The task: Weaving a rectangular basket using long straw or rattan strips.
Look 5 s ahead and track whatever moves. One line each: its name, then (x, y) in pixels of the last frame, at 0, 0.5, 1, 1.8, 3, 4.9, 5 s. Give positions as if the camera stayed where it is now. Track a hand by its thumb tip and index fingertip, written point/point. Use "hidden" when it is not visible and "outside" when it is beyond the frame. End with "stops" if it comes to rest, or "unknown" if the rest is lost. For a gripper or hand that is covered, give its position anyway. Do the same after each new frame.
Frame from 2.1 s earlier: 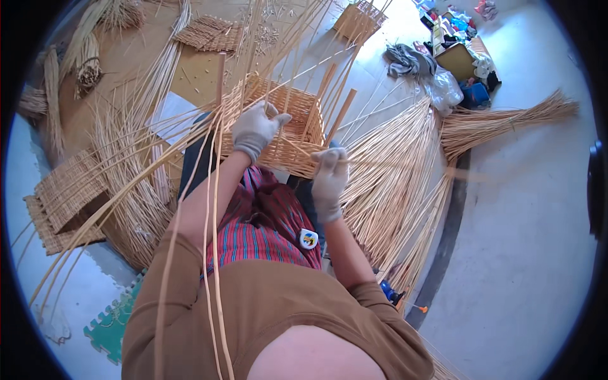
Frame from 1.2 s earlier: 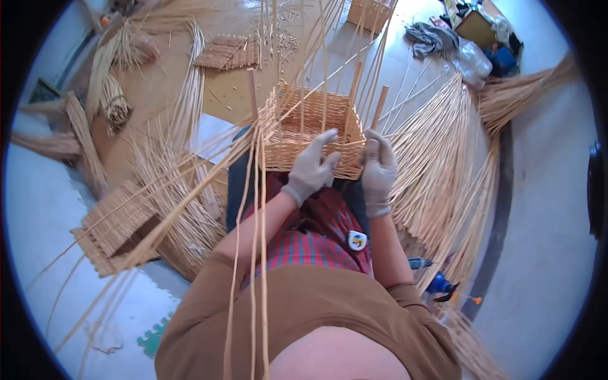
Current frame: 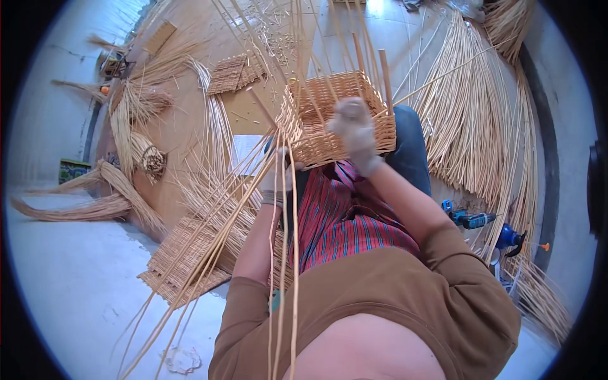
unfinished rectangular wicker basket with upright stakes: (336, 119) (332, 117) (332, 117) (331, 118) (332, 122) (318, 119) (319, 119)
left hand: (302, 166)/(288, 145) (320, 132)/(315, 131) (323, 127)/(317, 131) (353, 112)/(353, 124) (300, 160)/(256, 135) (306, 157)/(303, 135) (307, 156)/(303, 135)
right hand: (342, 110)/(334, 106) (358, 114)/(359, 107) (372, 114)/(369, 106) (383, 85)/(382, 65) (293, 256)/(301, 245) (341, 138)/(341, 144) (343, 130)/(341, 136)

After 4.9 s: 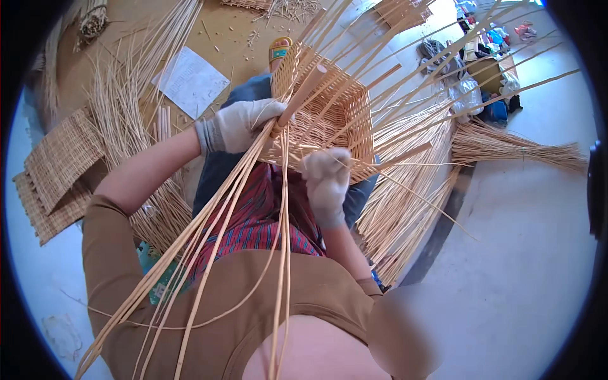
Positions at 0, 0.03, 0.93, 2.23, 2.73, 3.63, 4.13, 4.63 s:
left hand: (272, 141)/(288, 118) (274, 141)/(288, 117) (282, 120)/(281, 91) (309, 123)/(304, 127) (324, 124)/(334, 109) (352, 160)/(369, 127) (319, 119)/(326, 118) (367, 150)/(373, 124)
right hand: (332, 157)/(327, 161) (337, 149)/(329, 152) (312, 77)/(340, 45) (353, 90)/(368, 66) (391, 162)/(391, 160) (411, 151)/(412, 141) (352, 143)/(360, 135) (358, 130)/(368, 129)

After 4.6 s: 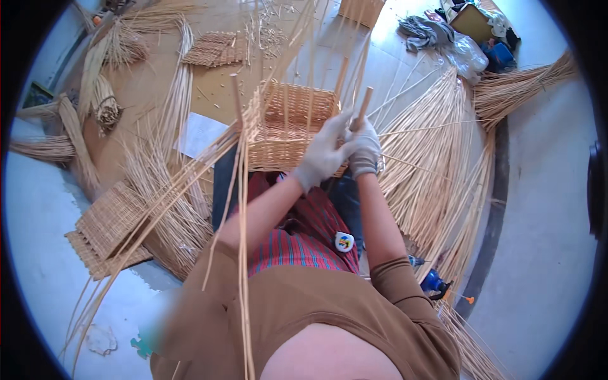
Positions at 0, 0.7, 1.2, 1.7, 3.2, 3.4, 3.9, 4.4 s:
left hand: (351, 140)/(347, 114) (250, 164)/(239, 145) (245, 159)/(244, 150) (285, 142)/(270, 114) (296, 144)/(289, 131) (242, 151)/(236, 149) (238, 163)/(238, 166) (201, 153)/(210, 140)
right hand: (344, 126)/(356, 122) (245, 85)/(249, 82) (305, 140)/(304, 133) (328, 128)/(331, 125) (332, 151)/(340, 123) (324, 157)/(331, 138) (224, 242)/(204, 221) (311, 158)/(312, 170)

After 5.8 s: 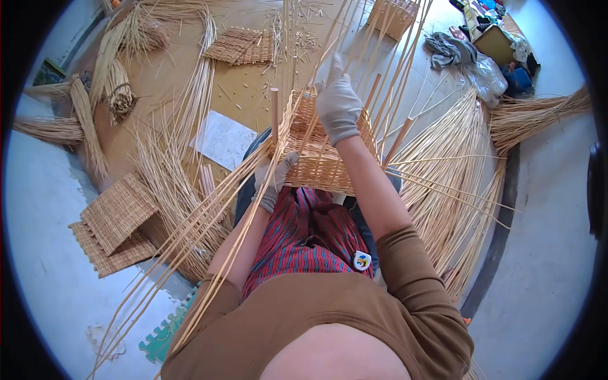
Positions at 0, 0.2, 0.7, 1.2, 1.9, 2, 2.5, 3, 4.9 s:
unfinished rectangular wicker basket with upright stakes: (323, 142) (319, 144) (326, 142) (325, 143) (321, 143) (324, 145) (328, 145) (335, 143) (337, 142)
left hand: (292, 155)/(276, 139) (292, 152)/(278, 139) (304, 163)/(303, 154) (321, 148)/(313, 143) (348, 175)/(357, 161) (312, 173)/(305, 164) (267, 179)/(255, 162) (258, 184)/(257, 171) (290, 155)/(276, 132)
right hand: (316, 85)/(329, 58) (325, 94)/(350, 60) (378, 170)/(375, 167) (386, 151)/(399, 138) (422, 165)/(428, 158) (420, 165)/(422, 159) (253, 237)/(229, 225) (313, 191)/(315, 182) (281, 134)/(283, 132)

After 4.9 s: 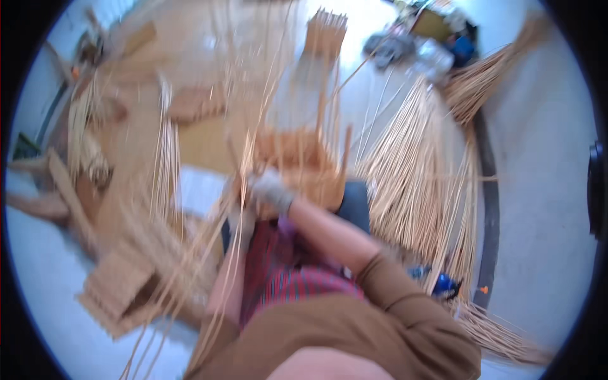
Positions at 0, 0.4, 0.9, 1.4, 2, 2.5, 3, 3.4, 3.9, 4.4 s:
unfinished rectangular wicker basket with upright stakes: (295, 171) (288, 171) (290, 173) (283, 170) (281, 176) (286, 173) (283, 174) (281, 176) (287, 174) (278, 180)
left hand: (256, 195)/(239, 178) (247, 200)/(239, 190) (251, 203)/(242, 190) (248, 195)/(235, 185) (267, 183)/(261, 173) (278, 172)/(266, 184) (305, 173)/(302, 171) (304, 171)/(300, 181) (247, 202)/(242, 202) (248, 205)/(246, 169)
right hand: (244, 178)/(246, 176) (243, 184)/(242, 181) (244, 182)/(243, 184) (315, 162)/(318, 159) (270, 141)/(269, 120) (329, 177)/(321, 175) (338, 160)/(345, 149) (330, 152)/(333, 126) (315, 195)/(317, 171) (260, 250)/(259, 244)

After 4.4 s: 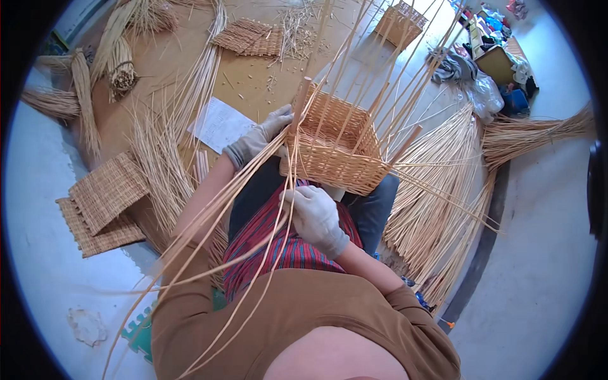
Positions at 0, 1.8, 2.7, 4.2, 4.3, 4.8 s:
left hand: (289, 155)/(299, 117) (330, 142)/(322, 130) (364, 150)/(357, 146) (415, 148)/(398, 122) (398, 164)/(396, 136) (281, 159)/(276, 132)
right hand: (286, 205)/(288, 199) (394, 164)/(397, 157) (404, 123)/(416, 103) (380, 141)/(388, 142) (385, 140)/(392, 140) (301, 85)/(316, 96)

